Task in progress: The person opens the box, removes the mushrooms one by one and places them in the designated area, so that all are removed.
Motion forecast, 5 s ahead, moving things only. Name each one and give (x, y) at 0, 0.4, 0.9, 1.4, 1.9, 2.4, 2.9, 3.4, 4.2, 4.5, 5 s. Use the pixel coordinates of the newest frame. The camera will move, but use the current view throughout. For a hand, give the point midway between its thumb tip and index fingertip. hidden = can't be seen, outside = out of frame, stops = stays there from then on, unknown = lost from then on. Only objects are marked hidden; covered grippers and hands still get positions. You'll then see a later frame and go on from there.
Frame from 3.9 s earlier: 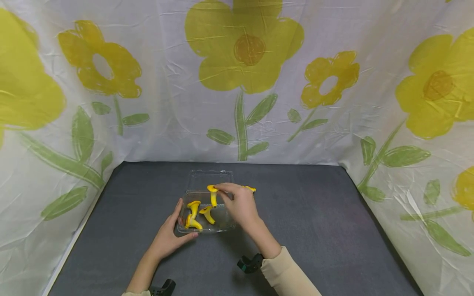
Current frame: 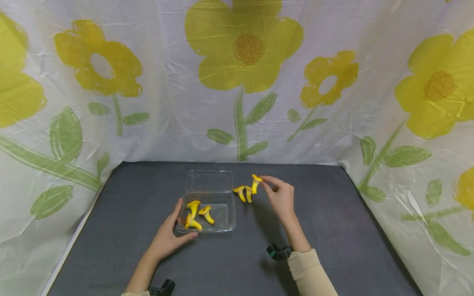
yellow chanterelle mushroom: (256, 183) (258, 184) (260, 185) (262, 186) (264, 188) (266, 191) (264, 193) (261, 195) stops
right hand: (255, 179) (258, 180) (260, 181) (262, 182) (264, 184) (265, 186) (263, 189) (260, 191) stops

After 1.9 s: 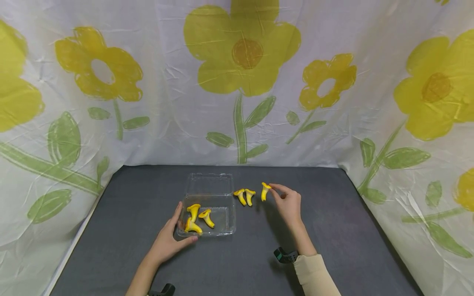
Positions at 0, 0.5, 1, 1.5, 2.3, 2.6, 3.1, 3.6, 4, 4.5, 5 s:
yellow chanterelle mushroom: (264, 191) (266, 194) (264, 196) (261, 198) stops
right hand: (264, 187) (265, 189) (263, 191) (260, 194) (259, 195) (259, 195) (260, 195) (264, 191) (258, 186) (241, 187) (221, 194)

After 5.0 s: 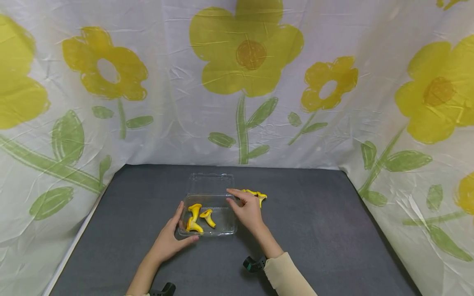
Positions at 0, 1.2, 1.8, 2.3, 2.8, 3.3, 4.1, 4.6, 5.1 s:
yellow chanterelle mushroom: (208, 217) (207, 218) (206, 219) (206, 218) (204, 215) (204, 204) (207, 198) (212, 196) (218, 195)
right hand: (222, 194) (203, 211) (203, 213) (202, 212) (201, 208) (203, 198) (206, 193) (211, 191) (217, 190)

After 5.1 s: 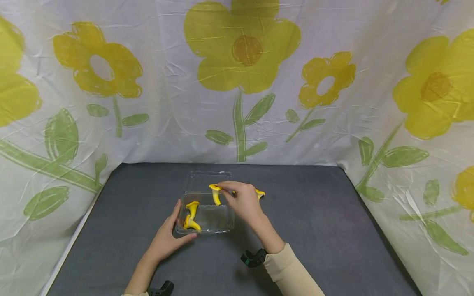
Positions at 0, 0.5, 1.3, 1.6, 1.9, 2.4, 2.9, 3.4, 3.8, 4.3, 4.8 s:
yellow chanterelle mushroom: (216, 193) (221, 193) (231, 190) (232, 189) (234, 187) (238, 187) (242, 190) (241, 194) (239, 198) (240, 201) (240, 206)
right hand: (214, 188) (221, 187) (232, 185) (233, 186) (234, 185) (238, 185) (243, 186) (241, 190) (240, 193) (241, 197) (240, 202)

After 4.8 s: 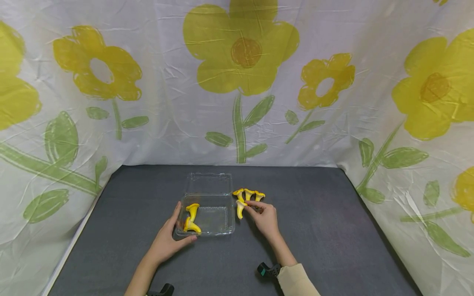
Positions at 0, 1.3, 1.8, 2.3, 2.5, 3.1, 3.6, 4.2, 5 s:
right hand: (240, 204) (239, 208) (239, 208) (240, 204) (241, 198) (227, 188) (201, 196) (189, 202) (191, 204)

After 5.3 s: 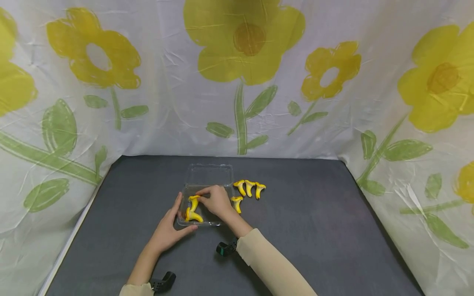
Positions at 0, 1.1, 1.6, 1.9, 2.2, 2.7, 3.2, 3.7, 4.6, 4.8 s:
yellow chanterelle mushroom: (195, 201) (196, 196) (198, 191) (198, 191) (198, 189) (201, 188) (206, 183) (210, 184) (221, 179) (225, 178)
right hand: (192, 196) (195, 189) (198, 185) (197, 185) (198, 183) (200, 182) (206, 177) (210, 178) (221, 174) (225, 173)

